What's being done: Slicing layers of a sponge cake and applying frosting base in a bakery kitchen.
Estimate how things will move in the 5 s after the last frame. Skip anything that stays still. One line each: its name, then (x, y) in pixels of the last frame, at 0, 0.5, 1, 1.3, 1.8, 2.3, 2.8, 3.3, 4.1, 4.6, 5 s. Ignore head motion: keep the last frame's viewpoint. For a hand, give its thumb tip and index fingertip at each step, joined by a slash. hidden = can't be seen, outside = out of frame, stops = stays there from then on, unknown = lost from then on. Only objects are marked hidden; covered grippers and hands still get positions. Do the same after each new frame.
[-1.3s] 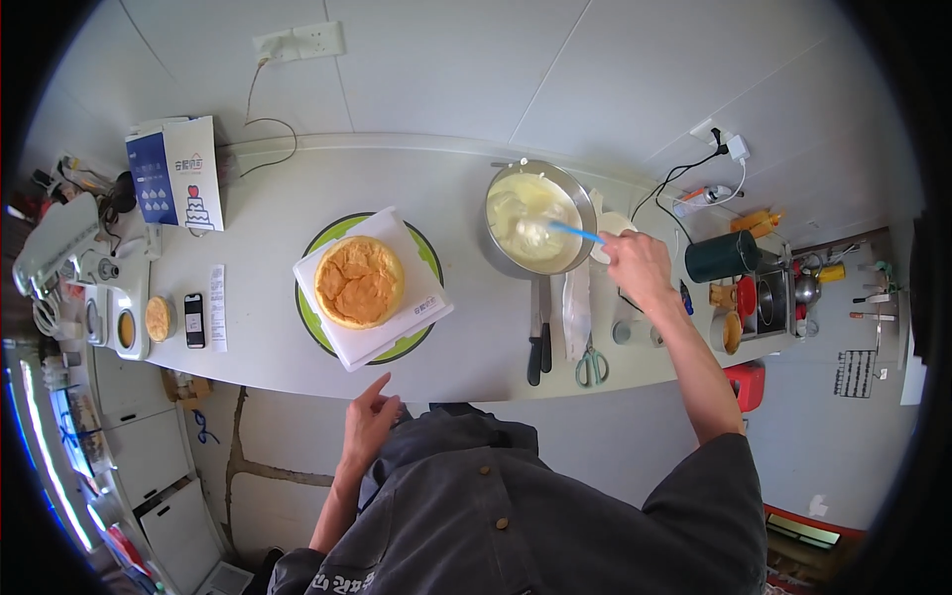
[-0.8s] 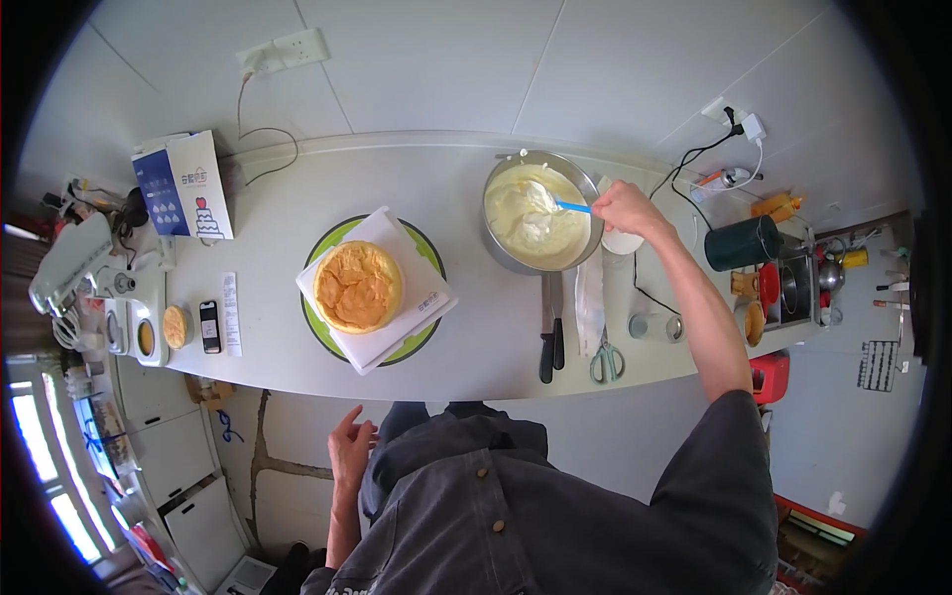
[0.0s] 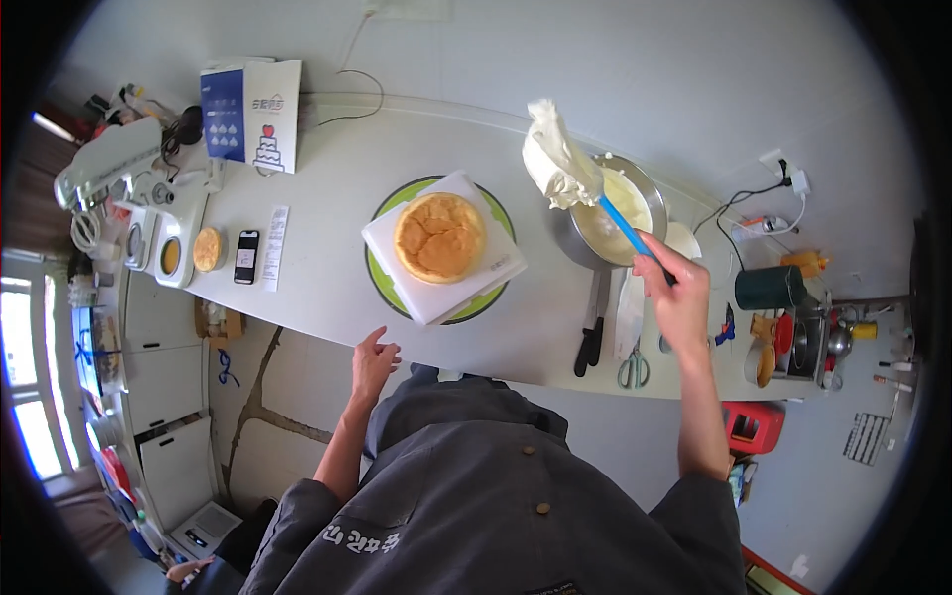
blue-handled spatula: (611, 213) (586, 227) (646, 226) (635, 227) (632, 221) (511, 252) (662, 221) (633, 225) (639, 245) (650, 214) (624, 225)
left hand: (392, 349)/(385, 330) (368, 352)/(365, 337) (368, 359)/(364, 345) (355, 370)/(348, 359) (379, 351)/(371, 334) (374, 352)/(370, 335) (353, 371)/(349, 357) (354, 381)/(346, 367) (362, 370)/(357, 355) (355, 380)/(352, 367) (353, 390)/(348, 378)
right hand: (635, 261)/(630, 240) (607, 268)/(606, 245) (665, 237)/(665, 233) (660, 233)/(660, 239) (660, 247)/(654, 234) (541, 284)/(536, 262) (680, 236)/(681, 232) (658, 235)/(657, 239) (684, 275)/(676, 251) (683, 240)/(677, 229) (654, 228)/(653, 231)

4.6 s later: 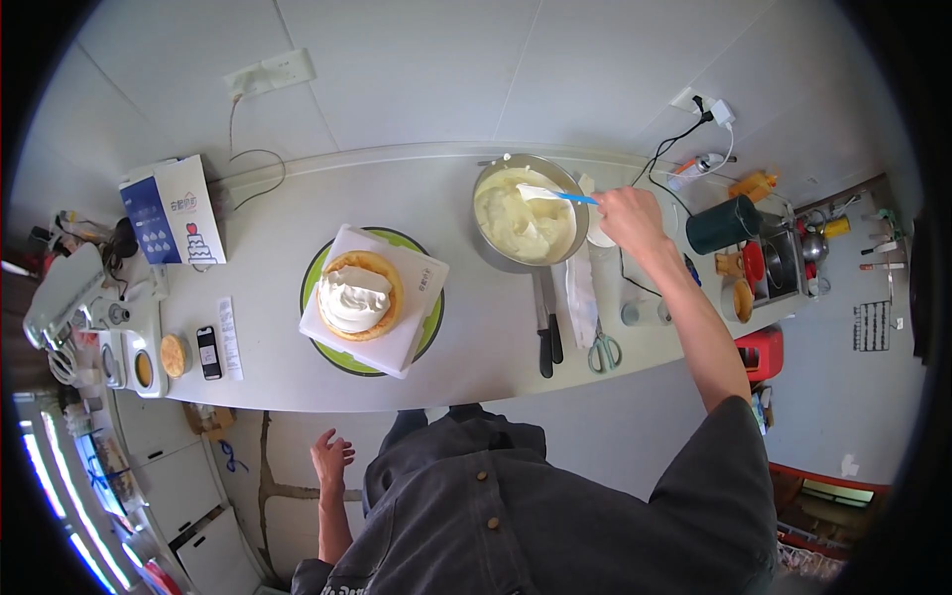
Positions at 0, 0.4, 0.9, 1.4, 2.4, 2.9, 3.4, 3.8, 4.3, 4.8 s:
blue-handled spatula: (573, 198) (552, 216) (570, 224) (448, 271) (547, 221) (558, 230) stops
white paper towel roll with loose sheet: (599, 232) (599, 232) (599, 232) (599, 232) (599, 232) (599, 232) (599, 232) (599, 232) (599, 215) (596, 209)
left hand: (341, 440)/(335, 429) (342, 450)/(335, 440) (349, 428)/(343, 415) (345, 422)/(341, 409) (331, 431)/(332, 424) (330, 462)/(319, 451) (342, 478)/(321, 465) (353, 478)/(334, 468) (343, 472)/(327, 460) (348, 483)/(332, 472)
right hand: (609, 216)/(601, 207) (579, 212)/(580, 214) (591, 246)/(583, 241) (483, 301)/(464, 283) (592, 218)/(579, 206) (623, 276)/(629, 269) (601, 257)/(606, 259) (594, 261)/(596, 261) (596, 242)/(597, 239) (588, 231)/(586, 230)

